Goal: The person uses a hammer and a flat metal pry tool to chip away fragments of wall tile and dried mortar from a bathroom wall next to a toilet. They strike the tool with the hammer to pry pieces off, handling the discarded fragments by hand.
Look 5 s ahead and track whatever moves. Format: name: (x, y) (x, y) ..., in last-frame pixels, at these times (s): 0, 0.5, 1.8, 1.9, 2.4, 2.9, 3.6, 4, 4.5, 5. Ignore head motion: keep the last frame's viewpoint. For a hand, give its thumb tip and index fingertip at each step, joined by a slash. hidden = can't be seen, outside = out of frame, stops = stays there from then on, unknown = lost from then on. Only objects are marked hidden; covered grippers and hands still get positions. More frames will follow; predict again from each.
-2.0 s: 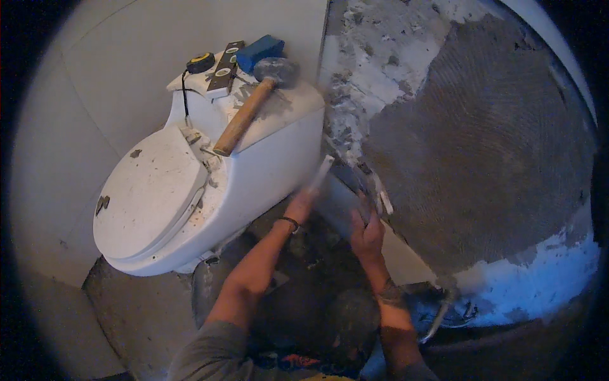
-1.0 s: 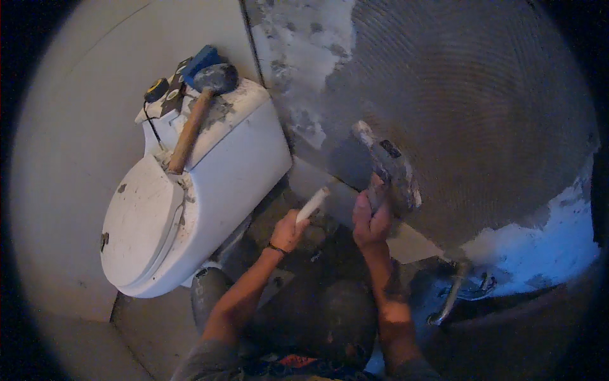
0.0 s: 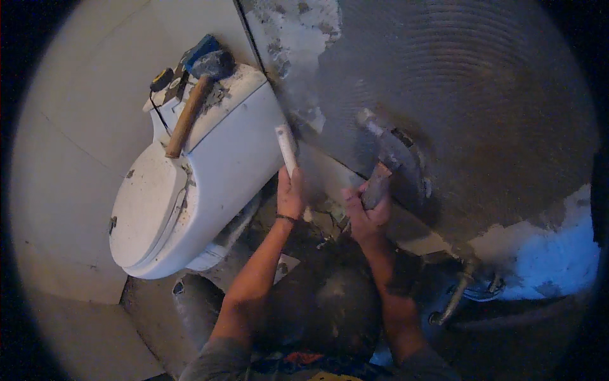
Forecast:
claw hammer: (385, 170) (412, 208) (419, 232) (420, 228) (418, 236) (397, 248) (324, 184) (294, 203) (254, 230) (245, 249)
white-handled pry tool: (290, 162) (375, 154) (393, 164) (394, 164) (384, 157) (367, 163) (273, 95) (260, 129) (247, 169) (234, 179)
left hand: (298, 170)/(298, 168) (332, 231)/(337, 231) (308, 151)/(300, 139) (305, 151)/(296, 135) (303, 138)/(295, 132) (313, 159)/(312, 156) (296, 138)/(298, 130) (287, 132)/(290, 124) (286, 131)/(281, 127) (291, 152)/(291, 149)
right hand: (347, 190)/(362, 174) (358, 222)/(373, 207) (377, 235)/(387, 240) (378, 231)/(386, 239) (378, 231)/(384, 233) (373, 226)/(380, 218) (318, 233)/(331, 207) (297, 249)/(308, 233) (287, 249)/(294, 224) (287, 252)/(293, 230)

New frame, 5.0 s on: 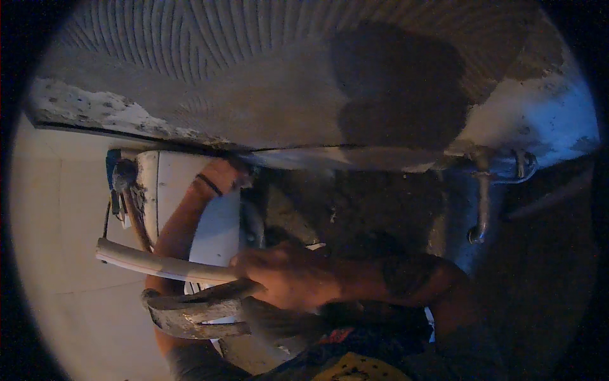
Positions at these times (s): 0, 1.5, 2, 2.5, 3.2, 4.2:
claw hammer: (211, 307) (303, 190) (293, 178) (315, 163) (276, 149) (279, 154)
white-handled pry tool: (171, 268) (229, 159) (232, 160) (282, 159) (279, 164) (275, 166)
left hand: (241, 174)/(241, 169) (260, 218)/(266, 177) (258, 189)/(261, 171) (295, 177)/(288, 172) (291, 186)/(286, 177) (284, 186)/(283, 178)
right hand: (251, 286)/(239, 269) (279, 226)/(280, 204) (271, 199)/(277, 170) (299, 187)/(319, 181) (279, 178)/(290, 155) (276, 168)/(289, 152)

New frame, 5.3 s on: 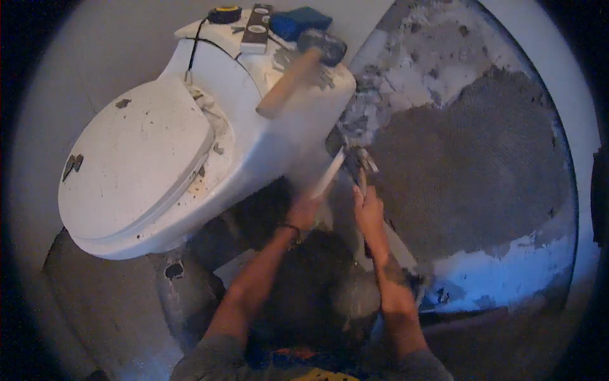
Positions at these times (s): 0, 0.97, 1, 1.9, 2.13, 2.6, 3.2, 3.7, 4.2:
claw hammer: (361, 176) (367, 178) (367, 180) (389, 187) (399, 190) (417, 202) (384, 189) (386, 191) (374, 165)
white-handled pry tool: (327, 176) (331, 175) (333, 176) (341, 185) (363, 195) (389, 213) (362, 194) (327, 162) (335, 160)
left hand: (323, 198)/(317, 190) (323, 197)/(319, 192) (325, 197)/(321, 192) (327, 204)/(321, 196) (348, 215)/(343, 203) (328, 156)/(326, 136) (355, 227)/(353, 223) (320, 179)/(315, 177) (326, 179)/(324, 188)
right hand: (358, 189)/(365, 187) (364, 187)/(368, 186) (363, 188)/(368, 187) (377, 193)/(383, 189) (374, 197)/(389, 185) (391, 205)/(400, 205) (365, 196)/(370, 194) (371, 202)/(377, 197) (366, 172)/(374, 169)

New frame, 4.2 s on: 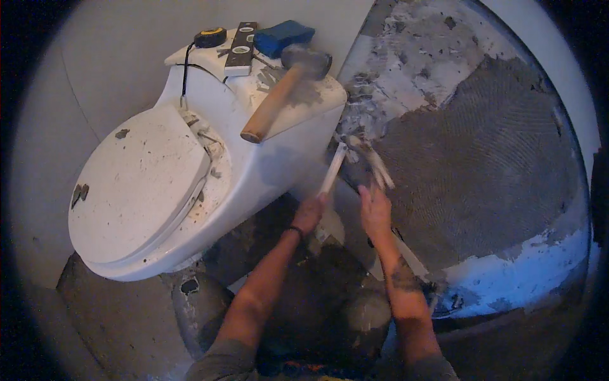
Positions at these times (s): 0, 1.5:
claw hammer: (369, 175) (354, 169)
left hand: (324, 194)/(323, 203) (315, 194)/(314, 195)
right hand: (361, 184)/(370, 179) (350, 190)/(350, 184)

